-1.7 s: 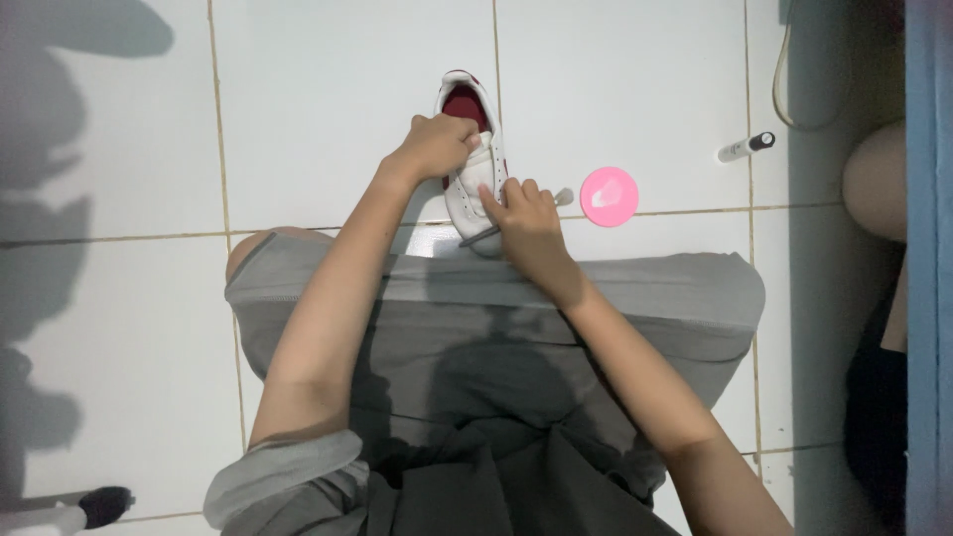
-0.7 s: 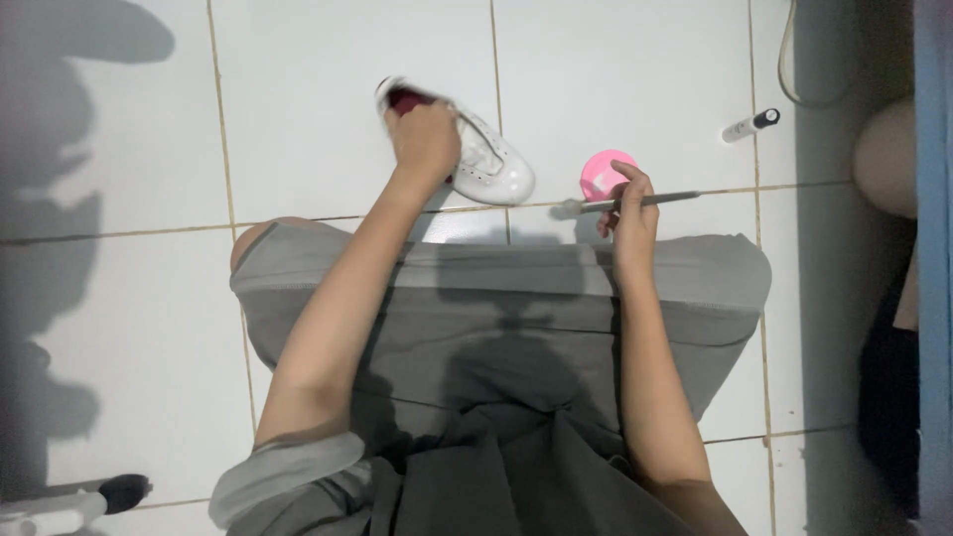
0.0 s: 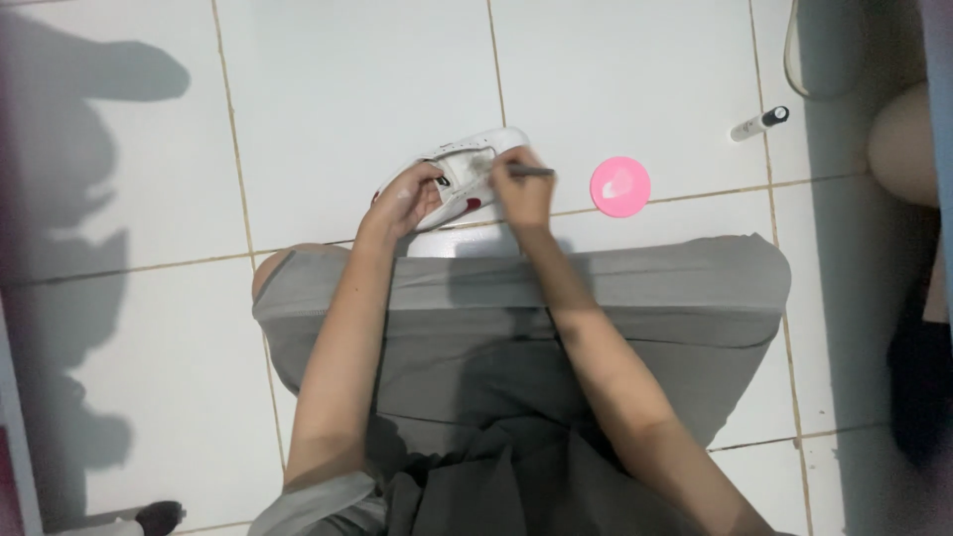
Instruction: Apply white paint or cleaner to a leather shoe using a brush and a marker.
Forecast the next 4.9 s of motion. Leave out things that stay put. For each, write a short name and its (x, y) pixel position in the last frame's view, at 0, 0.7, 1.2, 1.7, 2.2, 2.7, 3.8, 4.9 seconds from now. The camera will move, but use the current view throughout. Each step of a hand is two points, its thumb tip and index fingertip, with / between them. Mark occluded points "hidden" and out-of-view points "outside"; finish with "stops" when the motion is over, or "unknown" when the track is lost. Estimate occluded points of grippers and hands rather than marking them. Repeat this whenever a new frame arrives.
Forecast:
paintbrush with dark handle: (514, 170) (531, 150) (521, 155) (517, 148) (513, 153) (512, 145) (515, 135) (517, 145)
left hand: (440, 173)/(447, 174) (445, 167)/(470, 162) (447, 164)/(473, 161) (448, 166)/(469, 165) (456, 170)/(464, 170) (462, 172)/(473, 164) (456, 162)/(477, 152) (463, 176)/(475, 164)
right hand: (504, 159)/(503, 165) (494, 157)/(496, 165) (504, 144)/(505, 156) (504, 142)/(506, 150) (497, 148)/(499, 155) (498, 131)/(498, 138) (492, 133)/(495, 141) (505, 135)/(504, 141)

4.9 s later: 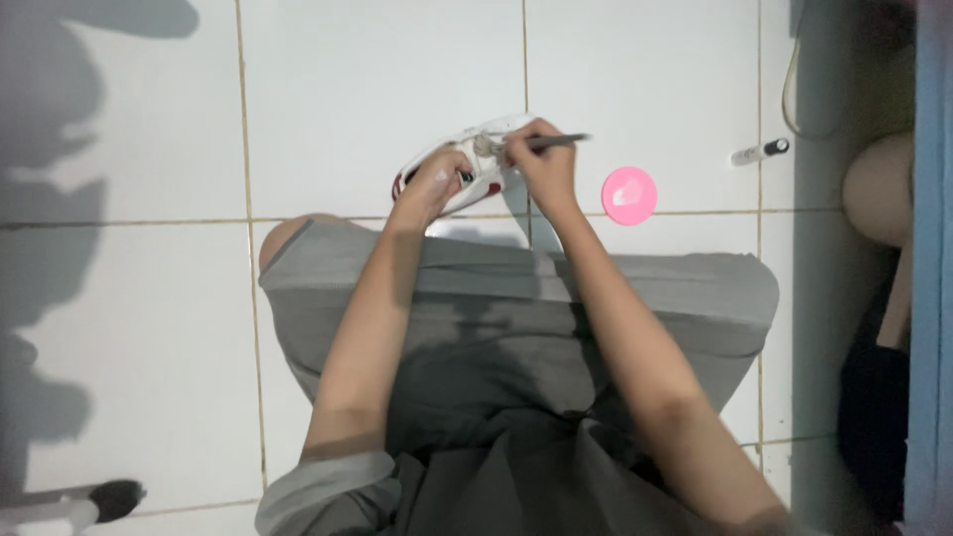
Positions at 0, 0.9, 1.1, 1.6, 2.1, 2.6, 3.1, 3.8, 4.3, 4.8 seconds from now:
paintbrush with dark handle: (532, 143) (538, 152) (537, 146) (531, 111) stops
left hand: (465, 169)/(478, 158) (465, 163)/(469, 158) (462, 158)/(479, 146) (461, 143)/(483, 137) (461, 143)/(473, 136) stops
right hand: (521, 132)/(518, 138) (522, 140)/(523, 149) (517, 139)/(518, 148) (516, 114)/(522, 124) (500, 124)/(506, 134) (503, 109)/(510, 119) (510, 105)/(513, 115) (501, 125)/(507, 134) (504, 107)/(508, 117) (503, 113)/(510, 126)

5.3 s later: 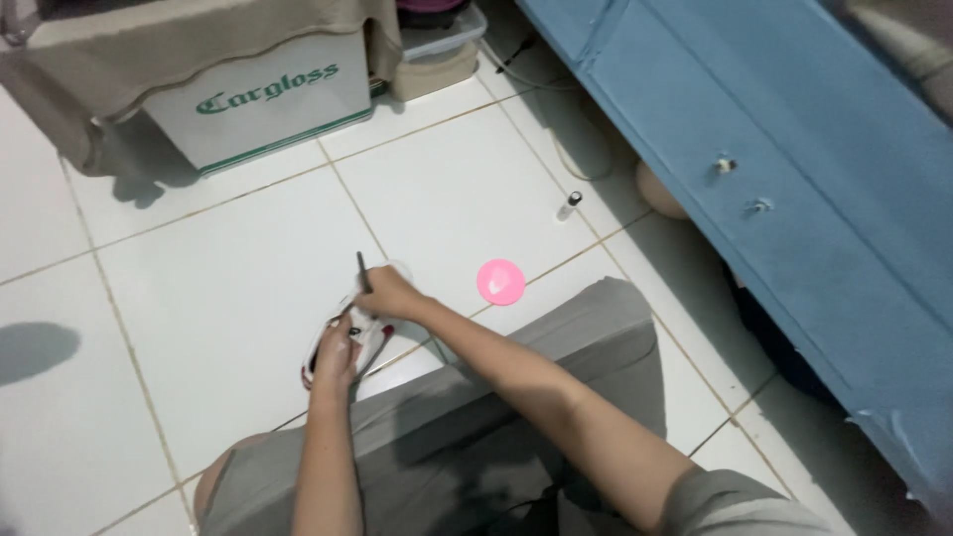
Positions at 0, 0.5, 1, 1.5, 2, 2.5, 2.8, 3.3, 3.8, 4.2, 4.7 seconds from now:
white sneaker with red accents: (354, 328) (353, 332) (357, 335) (352, 335) (361, 312) (364, 308) (362, 308) (362, 307) (362, 315) stops
paintbrush with dark handle: (365, 283) (375, 281) (383, 281) (374, 284) (396, 252) (397, 251) (392, 262) (385, 257) (377, 262) (370, 278) (374, 260)
left hand: (348, 311)/(353, 314) (343, 316)/(350, 313) (347, 318)/(353, 317) (345, 317)/(356, 316) (349, 294)/(357, 291) (350, 292)/(367, 281) (348, 293)/(365, 283) (347, 290)/(369, 281) (352, 295)/(375, 287) (351, 293)/(371, 290) (371, 311)/(378, 302)
right hand: (359, 302)/(371, 297) (366, 284)/(376, 286) (373, 279)/(383, 284) (358, 280)/(370, 294) (379, 259)/(385, 267) (378, 258)/(382, 265) (377, 259)/(387, 266) (367, 268)/(374, 275) (360, 278)/(369, 283) (358, 283)/(367, 286) (353, 272)/(365, 277)

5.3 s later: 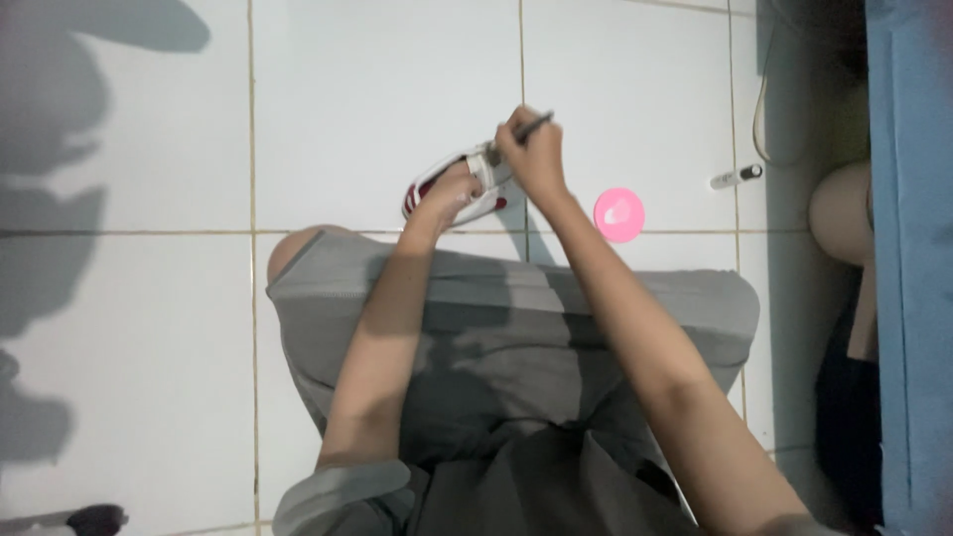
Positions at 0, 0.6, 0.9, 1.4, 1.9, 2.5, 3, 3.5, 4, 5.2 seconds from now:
paintbrush with dark handle: (520, 136) (527, 146) (674, 186) (643, 209) (592, 176) (530, 160) (524, 151) (528, 149) (542, 143) (531, 139)
left hand: (478, 191)/(499, 170) (476, 195)/(499, 176) (476, 195)/(492, 170) (467, 189)/(478, 161) (471, 189)/(483, 160) (467, 191)/(482, 170) (465, 192)/(475, 181) (470, 189)/(483, 173) (469, 171)/(475, 155) (468, 158)/(476, 158)
right hand: (497, 136)/(502, 143) (506, 137)/(516, 149) (660, 170)/(660, 176) (628, 199)/(629, 205) (580, 164)/(574, 166) (512, 146)/(511, 153) (509, 138)/(508, 148) (511, 136)/(512, 143) stops

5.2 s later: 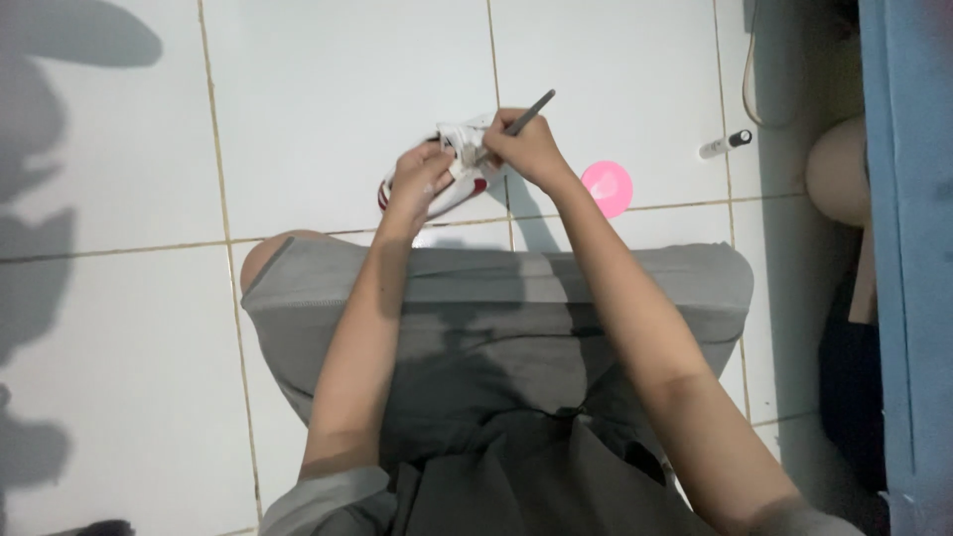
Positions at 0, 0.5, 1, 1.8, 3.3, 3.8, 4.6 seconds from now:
paintbrush with dark handle: (512, 128) (530, 127) (540, 123) (539, 124) (536, 130) (523, 140) (517, 156)
right hand: (492, 130)/(497, 139) (499, 130)/(504, 139) (519, 101)/(524, 128) (512, 113)/(514, 141) (515, 117)/(511, 143) (516, 120)/(509, 142) (516, 125)/(513, 149)

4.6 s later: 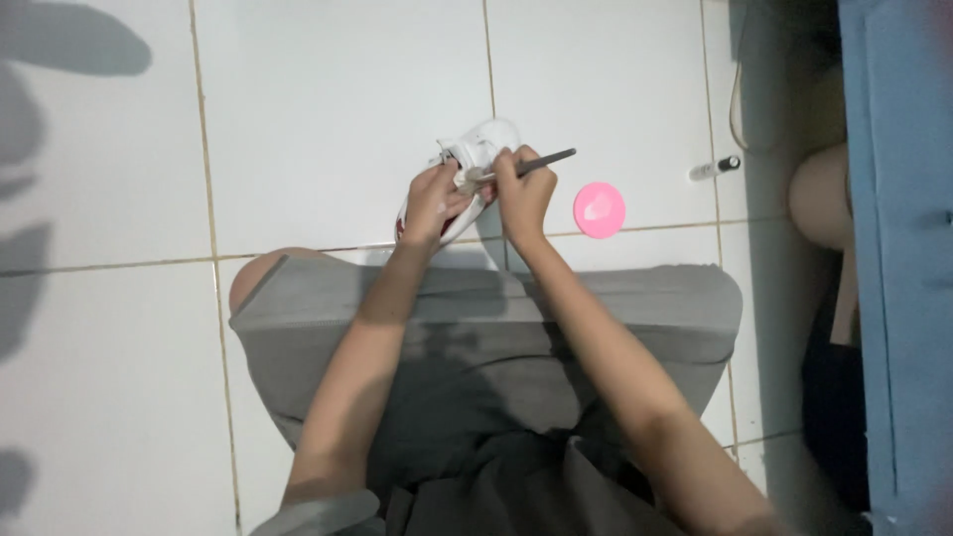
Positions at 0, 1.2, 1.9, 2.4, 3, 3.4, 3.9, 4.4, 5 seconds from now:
paintbrush with dark handle: (520, 167) (536, 153) (708, 220) (702, 213) (700, 211) (724, 221) (699, 189) (653, 180) (632, 185)
white marker with black cap: (715, 168) (715, 168) (715, 168) (715, 168) (715, 168) (715, 168) (747, 160) (707, 182) (696, 184)
left hand: (453, 152)/(466, 161) (450, 167)/(469, 167) (441, 141)/(467, 157) (436, 185)/(445, 161) (445, 193)/(438, 177) (449, 229)/(437, 202) (442, 222)/(431, 203) (631, 167)/(629, 134) (599, 185)/(599, 169)
right hand: (520, 136)/(516, 160) (521, 132)/(521, 152) (712, 194)/(694, 206) (713, 186)/(688, 201) (711, 183)/(686, 199) (754, 197)/(738, 196) (686, 161)/(711, 145) (641, 170)/(610, 163) (605, 168)/(596, 190)

